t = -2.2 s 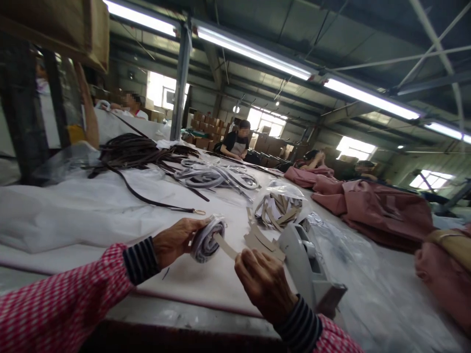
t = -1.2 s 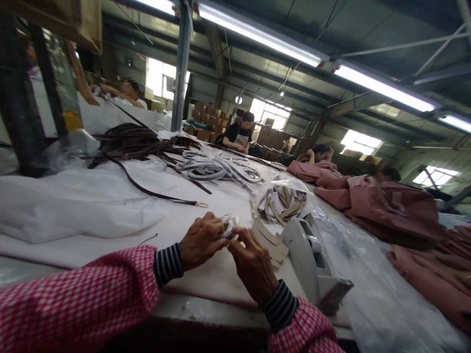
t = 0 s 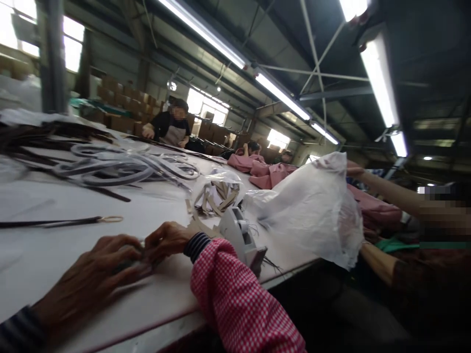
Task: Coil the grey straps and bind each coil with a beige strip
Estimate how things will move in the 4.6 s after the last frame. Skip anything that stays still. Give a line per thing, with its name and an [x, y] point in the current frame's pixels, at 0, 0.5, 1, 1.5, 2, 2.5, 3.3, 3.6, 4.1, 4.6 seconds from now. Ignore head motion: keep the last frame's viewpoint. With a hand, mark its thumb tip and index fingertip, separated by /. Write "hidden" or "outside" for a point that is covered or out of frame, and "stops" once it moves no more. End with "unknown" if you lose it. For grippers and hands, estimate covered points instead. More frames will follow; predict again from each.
grey strap in clear sleeve: [136, 257] [146, 260] [137, 260] [133, 259] [158, 257] [160, 258] [152, 248] [158, 259] [153, 256] [148, 258]
beige strip: hidden hidden [144, 249] [144, 254] [157, 261] [158, 262] [151, 251] [162, 260] [156, 256] [154, 255]
left hand: [140, 260]/[143, 258] [147, 267]/[151, 266] [140, 270]/[138, 270] [143, 256]/[141, 261] [154, 267]/[155, 264] [156, 265]/[157, 266] [149, 259]/[147, 261] [159, 267]/[156, 271] [153, 268]/[152, 266] [148, 267]/[144, 273]
right hand: [144, 265]/[150, 256] [150, 258]/[149, 260] [149, 263]/[146, 268] [154, 257]/[147, 254] [222, 248]/[218, 240] [261, 245]/[262, 250] [260, 268]/[269, 282] [205, 279]/[215, 296] [160, 257]/[168, 277] [157, 253]/[159, 282]

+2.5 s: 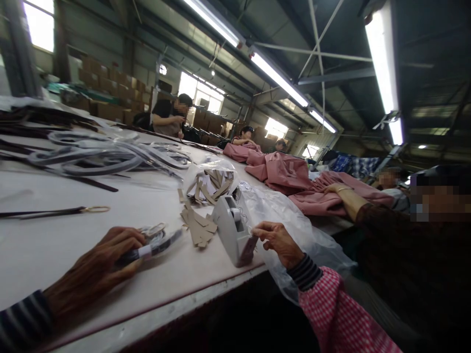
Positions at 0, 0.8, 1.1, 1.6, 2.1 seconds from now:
grey strap in clear sleeve: [147, 247] [135, 237] [141, 248] [136, 245] [131, 247]
beige strip: [145, 251] [134, 240] [145, 249] [139, 245] [137, 244]
left hand: [142, 254]/[144, 255] [132, 248]/[131, 251] [142, 256]/[139, 260] [136, 257]/[135, 256] [130, 256]/[127, 262]
right hand: [252, 231]/[253, 236] [250, 253]/[260, 266] [190, 266]/[202, 282] [142, 246]/[153, 266] [140, 242]/[145, 270]

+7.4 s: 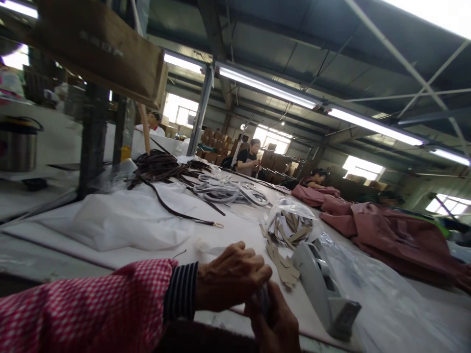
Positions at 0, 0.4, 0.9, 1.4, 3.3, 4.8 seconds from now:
grey strap in clear sleeve: [263, 296] [261, 261] [263, 245] [265, 260] [240, 286] [267, 247]
left hand: [256, 278]/[256, 281] [234, 252]/[222, 265] [260, 246]/[246, 255] [254, 260]/[246, 274] [232, 284]/[215, 297] unknown

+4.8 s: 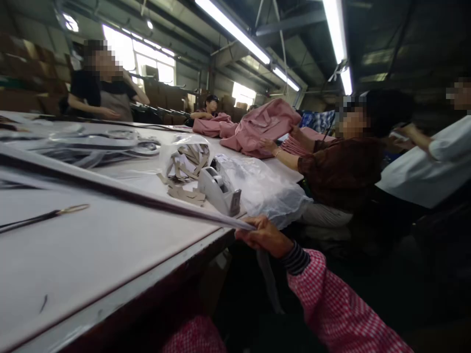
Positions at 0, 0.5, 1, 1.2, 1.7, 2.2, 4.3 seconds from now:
grey strap in clear sleeve: [140, 198] [164, 160] [164, 242] [144, 268] [111, 242] [94, 254] [116, 246]
right hand: [237, 234]/[240, 237] [262, 203]/[261, 210] [195, 288]/[184, 267] [146, 286]/[134, 281] [119, 261]/[128, 222] [125, 244]/[127, 258] [148, 224]/[152, 219]

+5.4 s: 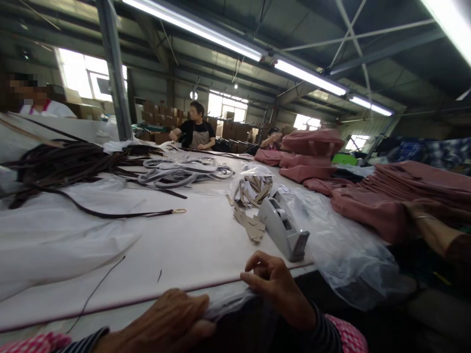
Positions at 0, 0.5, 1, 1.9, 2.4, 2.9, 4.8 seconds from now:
grey strap in clear sleeve: hidden [223, 241] [203, 284] [207, 274] [213, 243] [206, 268] [192, 247]
right hand: [241, 273]/[246, 275] [224, 262]/[209, 265] [229, 303]/[229, 274] unknown

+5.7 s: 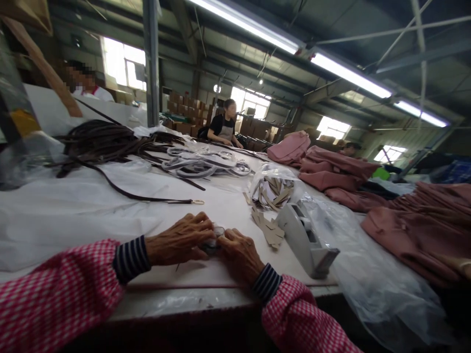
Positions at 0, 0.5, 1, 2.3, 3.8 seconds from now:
grey strap in clear sleeve: [213, 238] [217, 238] [211, 234] [206, 227] [224, 235]
left hand: [206, 255]/[214, 244] [213, 249]/[212, 251] [204, 247]/[208, 246] [207, 213]/[212, 215] [225, 251]/[228, 247]
right hand: [217, 248]/[218, 247] [239, 215]/[237, 219] [239, 202]/[242, 198] [249, 257]/[241, 253] [229, 246]/[225, 247]

